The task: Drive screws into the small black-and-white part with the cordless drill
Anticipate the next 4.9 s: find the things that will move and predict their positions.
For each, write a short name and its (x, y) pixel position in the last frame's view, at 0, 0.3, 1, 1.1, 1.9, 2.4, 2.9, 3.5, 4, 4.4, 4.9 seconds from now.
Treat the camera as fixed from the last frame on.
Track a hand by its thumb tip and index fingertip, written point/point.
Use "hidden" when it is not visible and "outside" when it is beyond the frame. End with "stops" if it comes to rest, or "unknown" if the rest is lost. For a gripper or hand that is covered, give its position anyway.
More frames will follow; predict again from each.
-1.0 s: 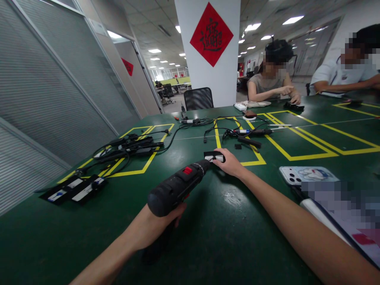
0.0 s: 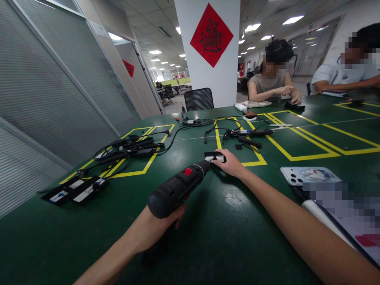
left hand: (186, 206)/(184, 215) (188, 205)/(184, 218) (190, 204)/(189, 215) (190, 203)/(191, 208) (188, 207)/(189, 203) stops

